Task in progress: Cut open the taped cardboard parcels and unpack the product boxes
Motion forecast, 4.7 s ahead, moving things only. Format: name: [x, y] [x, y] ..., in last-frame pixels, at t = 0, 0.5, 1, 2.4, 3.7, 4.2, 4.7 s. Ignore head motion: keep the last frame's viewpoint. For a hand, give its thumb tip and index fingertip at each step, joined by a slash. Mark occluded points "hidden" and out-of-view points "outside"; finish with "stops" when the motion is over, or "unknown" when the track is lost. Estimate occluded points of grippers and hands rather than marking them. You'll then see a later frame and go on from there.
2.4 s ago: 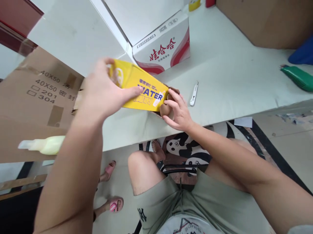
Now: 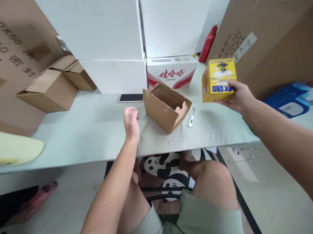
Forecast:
brown cardboard parcel: [166, 108] [166, 108] [166, 108] [201, 74] [108, 102] [108, 102] hidden
yellow WATER product box: [219, 80] [202, 79] [190, 79] hidden hidden hidden hidden
brown cardboard parcel: [79, 75] [79, 75] [79, 75] [79, 75] [62, 95] [96, 132] [144, 122]
left hand: [137, 109]/[137, 108] [144, 111]/[145, 115] [136, 111]/[139, 115] [140, 111]/[143, 115] [89, 120]/[95, 127] [110, 117]/[108, 114] [141, 115]/[141, 112]

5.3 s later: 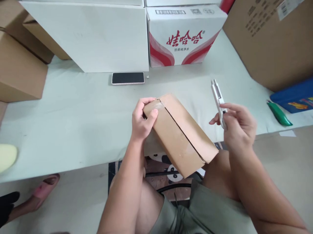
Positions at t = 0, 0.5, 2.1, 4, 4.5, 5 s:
white utility knife: [219, 103] [210, 137] [242, 95] [207, 101] stops
brown cardboard parcel: [180, 135] [173, 131] [179, 123] [188, 123] [197, 112] [210, 99]
yellow cartoon puff snack box: hidden hidden [173, 119] [181, 123] [223, 86] [243, 11]
left hand: [158, 109]/[155, 102] [156, 109]/[156, 104] [144, 101]/[144, 101] [183, 131]/[182, 121] [230, 113]/[219, 62] unknown
right hand: [223, 114]/[217, 107] [193, 136]/[185, 133] [223, 105]/[234, 90] [211, 131]/[203, 119] [210, 121]/[206, 110] [231, 98]/[233, 85]

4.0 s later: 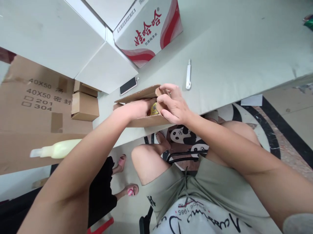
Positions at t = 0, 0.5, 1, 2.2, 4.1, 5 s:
brown cardboard parcel: [143, 109] [145, 100] [150, 86] [123, 104] hidden outside
yellow cartoon puff snack box: [154, 109] [133, 81] [78, 74] [66, 44] [134, 48] [134, 48]
left hand: [151, 115]/[153, 107] [126, 102]/[116, 72] [71, 96]/[81, 86] unknown
right hand: [159, 110]/[155, 103] [161, 102]/[159, 94] [156, 81]/[158, 67] [87, 74]/[97, 65] unknown

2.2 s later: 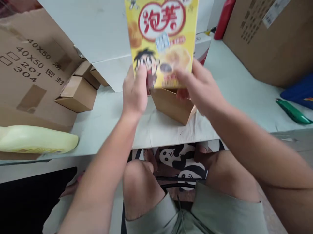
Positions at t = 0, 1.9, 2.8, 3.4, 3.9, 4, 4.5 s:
brown cardboard parcel: [174, 105] hidden [238, 64] [226, 60] [218, 57] stops
yellow cartoon puff snack box: [161, 40] [185, 68] [185, 68] hidden hidden hidden hidden

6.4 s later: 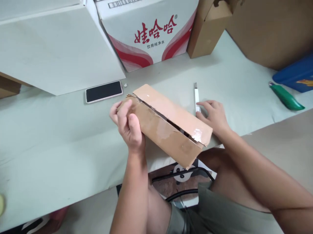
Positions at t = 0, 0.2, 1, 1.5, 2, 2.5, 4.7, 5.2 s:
white utility knife: [197, 99] [197, 102] [205, 118] [219, 149] [217, 148] [213, 147] [236, 141] [279, 94]
brown cardboard parcel: [167, 126] [171, 126] [203, 134] [203, 135] [204, 135] [202, 134] [193, 138] [202, 135]
white product box with brown squares: hidden hidden hidden hidden hidden hidden [184, 151] [191, 149]
left hand: [132, 117]/[133, 104] [133, 119]/[137, 108] [165, 133]/[171, 116] [169, 134]/[174, 116] [173, 132]/[174, 115] [176, 131]/[175, 115] [153, 131]/[148, 135] [149, 131]/[144, 137]

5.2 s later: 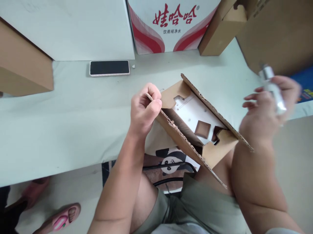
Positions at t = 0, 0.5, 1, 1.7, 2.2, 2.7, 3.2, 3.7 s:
brown cardboard parcel: [198, 127] [198, 126] [197, 128] [195, 128] [194, 129] [186, 111] [186, 98] [193, 111]
white product box with brown squares: [198, 120] [198, 119] [195, 119] [194, 119] [194, 120] [187, 104] [181, 93] [182, 104]
left hand: [165, 97]/[154, 108] [163, 100]/[151, 107] [162, 103]/[151, 108] [164, 102]/[153, 107] [165, 98]/[155, 106] [129, 93]/[146, 113] [129, 85]/[141, 97] [151, 111]/[134, 112]

